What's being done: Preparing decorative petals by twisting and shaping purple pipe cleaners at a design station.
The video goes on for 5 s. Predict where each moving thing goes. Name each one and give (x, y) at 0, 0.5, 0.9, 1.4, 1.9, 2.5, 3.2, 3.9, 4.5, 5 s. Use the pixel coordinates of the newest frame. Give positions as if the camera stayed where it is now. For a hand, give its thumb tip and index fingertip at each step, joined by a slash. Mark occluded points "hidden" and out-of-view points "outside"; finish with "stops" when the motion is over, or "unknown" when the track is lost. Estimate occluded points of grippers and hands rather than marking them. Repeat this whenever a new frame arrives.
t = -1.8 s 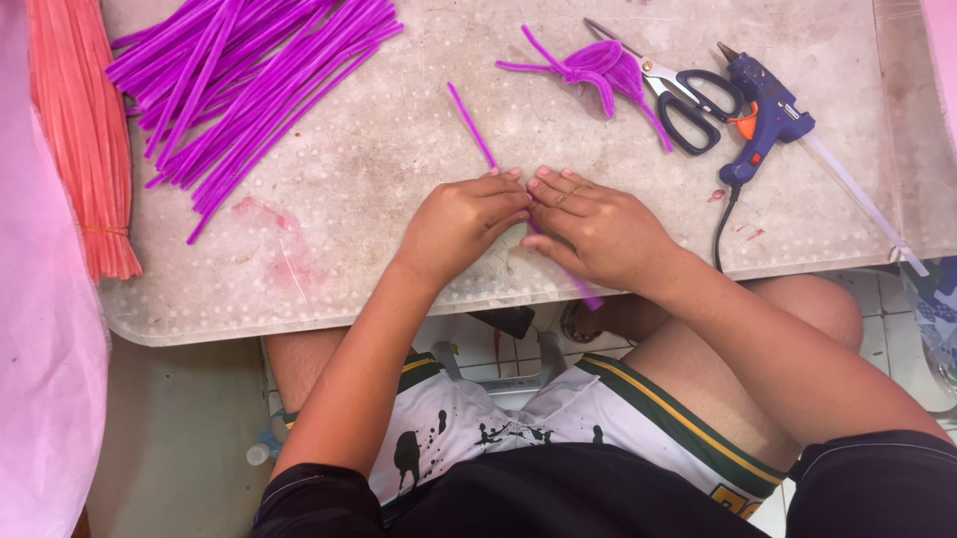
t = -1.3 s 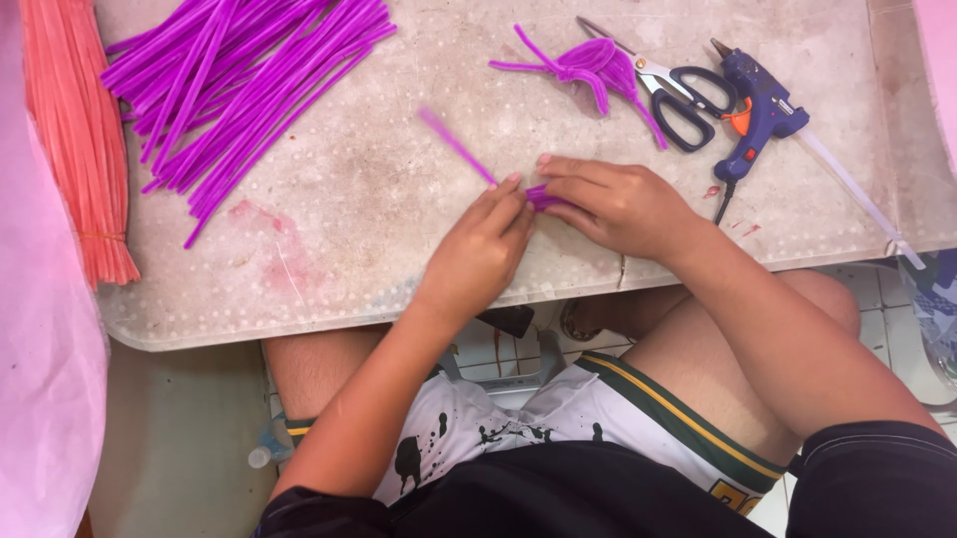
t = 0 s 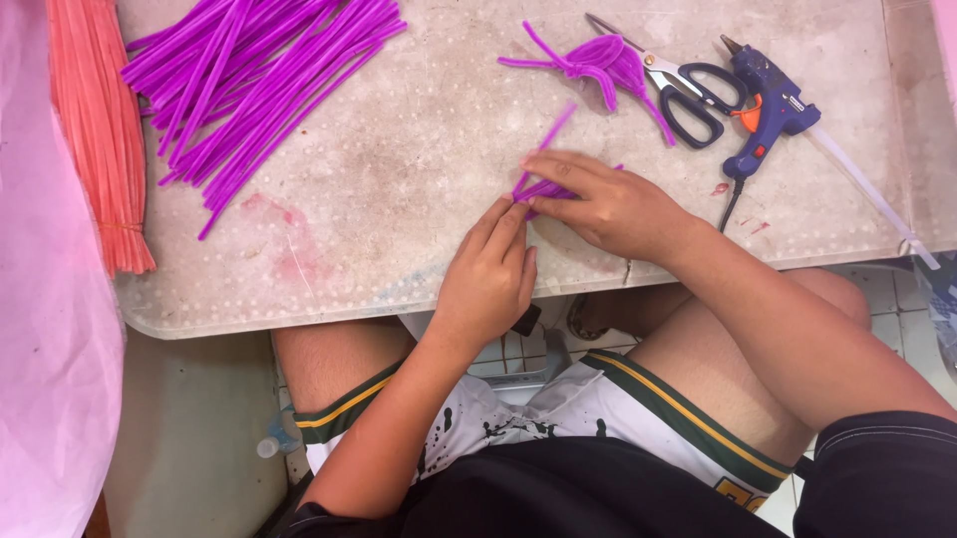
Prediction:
left hand: (532, 249)/(523, 214) (515, 257)/(510, 203) (586, 265)/(528, 177) (597, 253)/(539, 161) (601, 260)/(546, 157) (491, 210)/(488, 180) (497, 201)/(498, 194) (501, 204)/(500, 189) (477, 185)/(490, 179) (475, 205)/(496, 186)
right hand: (544, 206)/(531, 199) (539, 208)/(525, 202) (545, 211)/(543, 176) (549, 206)/(555, 194) (555, 196)/(556, 196) (557, 188)/(565, 193) (554, 186)/(567, 195) (552, 187)/(560, 190) stops

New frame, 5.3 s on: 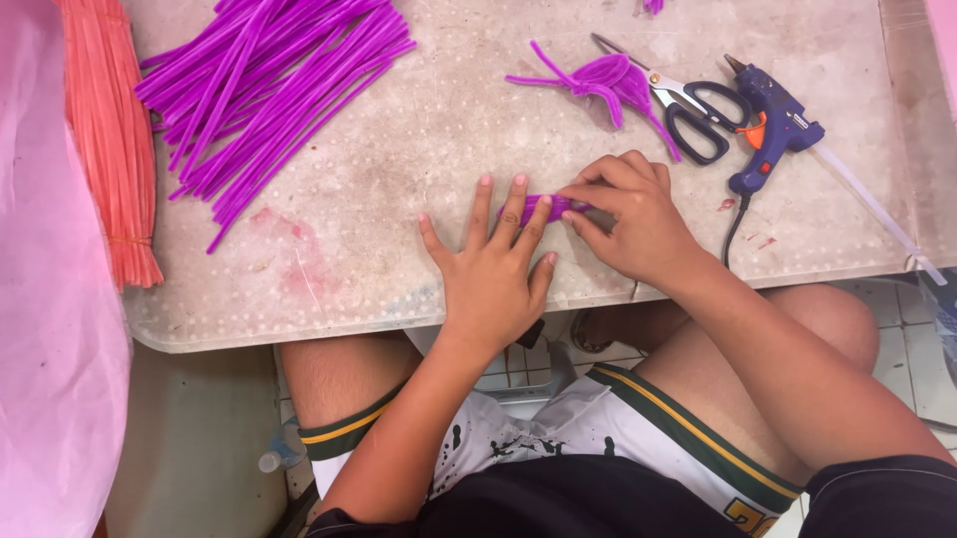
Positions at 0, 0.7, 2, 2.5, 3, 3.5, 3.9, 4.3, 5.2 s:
purple pipe cleaner petal: (541, 208) (529, 209) (543, 236) (556, 233) (561, 234) (557, 241) (556, 237) (555, 231) (576, 263)
left hand: (546, 253)/(548, 198) (555, 269)/(552, 202) (533, 223)/(550, 227) (550, 242)/(561, 244) (550, 242)/(564, 247) (551, 243)/(558, 271) (547, 240)/(554, 271) (547, 234)/(551, 263) (560, 268)/(563, 288)
right hand: (566, 217)/(563, 197) (565, 208)/(568, 206) (572, 231)/(574, 214) (572, 239)/(591, 230) (569, 237)/(573, 238) (565, 239)/(572, 242) (582, 231)/(585, 236) (594, 216)/(601, 224) (580, 228)/(582, 226)

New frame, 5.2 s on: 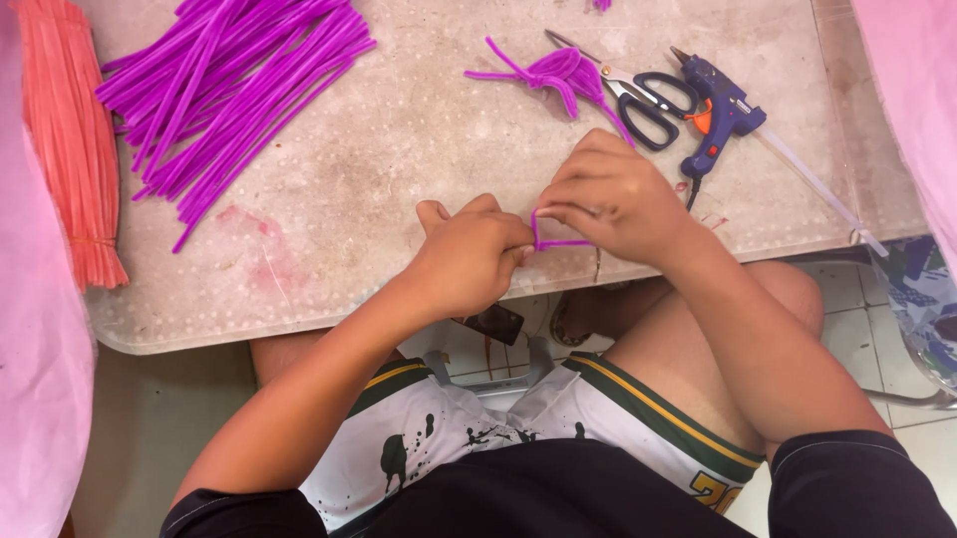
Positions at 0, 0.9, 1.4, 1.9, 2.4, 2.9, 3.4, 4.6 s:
purple pipe cleaner petal: (534, 244) (546, 245) (538, 216) (538, 220) (552, 195) (528, 221) (513, 215) (569, 191)
left hand: (520, 250)/(525, 270) (528, 244)/(529, 261) (512, 214)/(515, 230) (562, 214)/(567, 235) (564, 204)/(568, 164) (551, 220)/(550, 215) (519, 204)/(525, 232) (543, 211)/(567, 223)
right hand: (533, 208)/(535, 206) (553, 241)/(551, 239) (543, 210)/(547, 209) (571, 221)/(577, 224) (562, 191)/(568, 184) (561, 214)/(572, 215) (551, 212)/(551, 219) (541, 196)/(513, 189)

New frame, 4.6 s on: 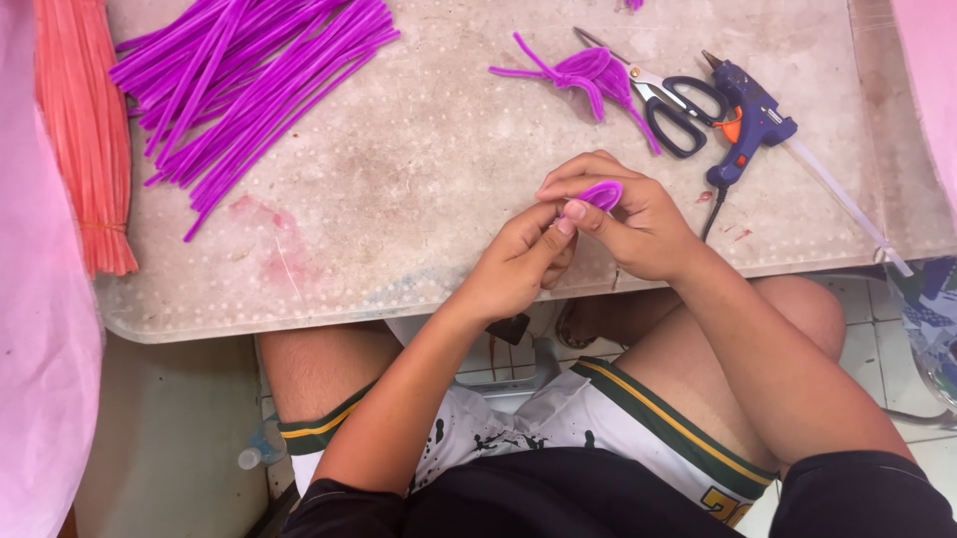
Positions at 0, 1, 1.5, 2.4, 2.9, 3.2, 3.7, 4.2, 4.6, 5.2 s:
purple pipe cleaner petal: (597, 197) (595, 210) (581, 185) (578, 171) (468, 104) (565, 104) (574, 111) stops
purple pipe cleaner: hidden hidden hidden hidden hidden hidden hidden hidden (456, 147) (534, 236)
left hand: (569, 216)/(592, 229) (573, 227)/(573, 272) (554, 210)/(556, 256) (552, 191)/(553, 231) (456, 132)/(458, 169) (555, 118)/(536, 148) (318, 85)/(294, 23) (300, 92)/(299, 40) (449, 91)/(466, 66) (514, 181)/(528, 169)
right hand: (570, 202)/(541, 193) (568, 205)/(558, 211) (564, 205)/(545, 181) (559, 170)/(566, 179) (547, 198)/(576, 207) (552, 202)/(582, 206) (553, 197)/(584, 206) (553, 199)/(585, 208) (528, 235)/(536, 184) (560, 192)/(545, 183)

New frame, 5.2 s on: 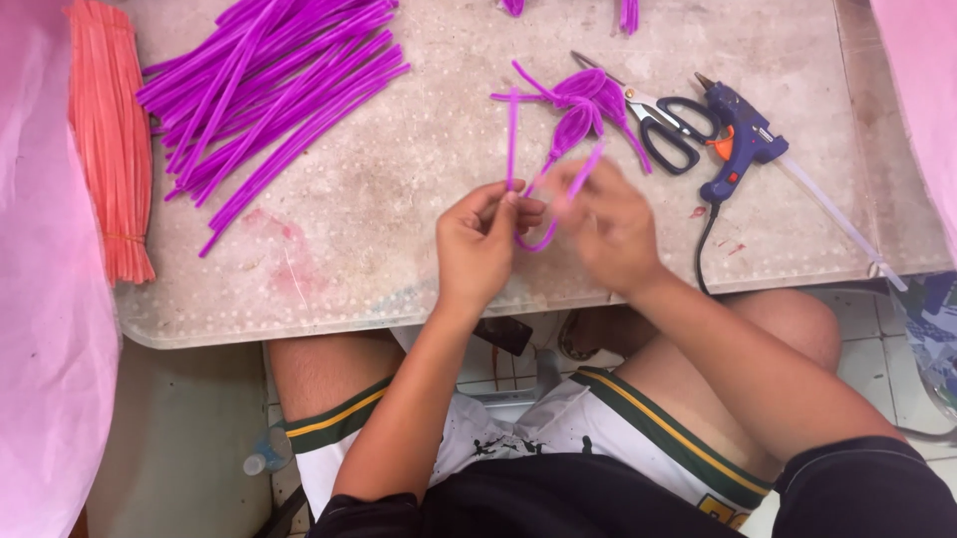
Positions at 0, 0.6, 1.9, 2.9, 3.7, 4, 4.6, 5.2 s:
black-handled scissors: (643, 108) (643, 108) (643, 108) (662, 59) (552, 280) (578, 277) (651, 184) (608, 200)
purple pipe cleaner: (531, 247) (560, 200) (411, 183) (475, 219) (467, 227) (504, 213) (501, 211) (523, 228)
left hand: (513, 195)/(526, 184) (525, 200)/(515, 169) (368, 155)/(375, 178) (445, 177)/(447, 204) (423, 171)/(441, 166) (455, 173)/(465, 183) (457, 174)/(457, 195) (490, 188)/(495, 207)
right hand: (554, 205)/(541, 197) (554, 179)/(541, 207) (527, 287)/(543, 315) (676, 106)/(692, 82) (556, 360)/(549, 254) (577, 382)/(532, 271) (604, 247)/(624, 254) (643, 219)/(636, 194)

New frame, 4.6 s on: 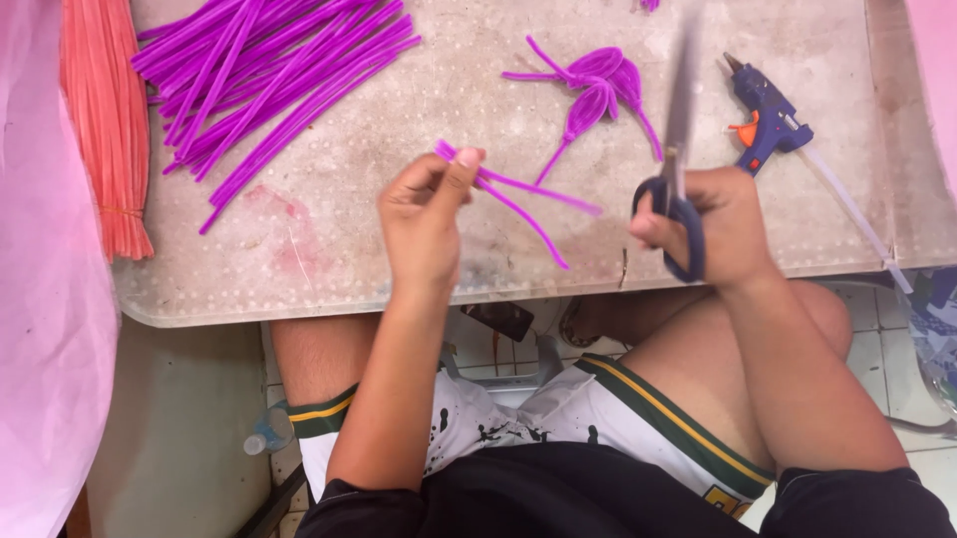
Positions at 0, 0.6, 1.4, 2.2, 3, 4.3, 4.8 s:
black-handled scissors: (674, 172) (622, 188) (621, 189) stops
purple pipe cleaner: (516, 196) (536, 214) (518, 219) stops
purple pipe cleaner: hidden hidden hidden (359, 133) (491, 265) (514, 290) (568, 249)
purple pipe cleaner: hidden hidden hidden (363, 126) (471, 244) (489, 219) (545, 245)
left hand: (473, 156)/(472, 177) (505, 171)/(510, 191) (310, 132)/(321, 103) (357, 145)/(359, 110) (444, 168)/(453, 165) (504, 196)/(535, 224) (565, 238)/(555, 284)
right hand: (622, 235)/(641, 243) (657, 208)/(651, 183) (649, 216)/(650, 184) (652, 216)/(652, 183) (519, 356)/(501, 340) (542, 281)/(535, 281) (572, 206)/(553, 213)

